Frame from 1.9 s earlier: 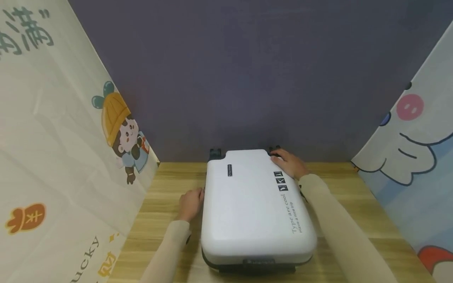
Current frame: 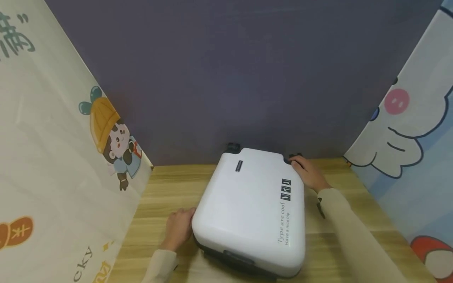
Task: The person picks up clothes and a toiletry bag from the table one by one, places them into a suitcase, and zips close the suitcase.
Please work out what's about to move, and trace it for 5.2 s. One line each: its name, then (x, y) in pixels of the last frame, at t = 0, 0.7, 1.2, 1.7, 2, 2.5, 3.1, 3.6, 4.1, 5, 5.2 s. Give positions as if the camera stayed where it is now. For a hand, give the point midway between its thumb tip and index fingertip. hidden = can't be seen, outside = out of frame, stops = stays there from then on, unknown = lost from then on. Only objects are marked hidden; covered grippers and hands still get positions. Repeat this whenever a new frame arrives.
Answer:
white hard-shell suitcase: (251, 208) (254, 205) (256, 205) (256, 204) (257, 203) (256, 202) (256, 200) (255, 197) stops
left hand: (196, 220) (189, 224) (192, 209) (193, 198) (195, 194) (196, 194) (199, 196) (200, 207) (202, 220) (201, 242) (201, 244)
right hand: (293, 161) (310, 166) (317, 177) (317, 200) (317, 210) (316, 210) (312, 213) (308, 216) (305, 216) stops

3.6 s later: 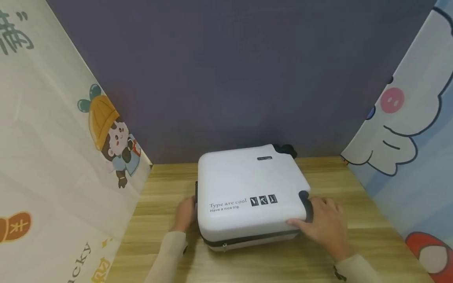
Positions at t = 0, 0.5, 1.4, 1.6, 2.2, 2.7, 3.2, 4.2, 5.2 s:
left hand: (197, 205) (199, 217) (197, 238) (197, 240) (198, 246) (201, 251) unknown

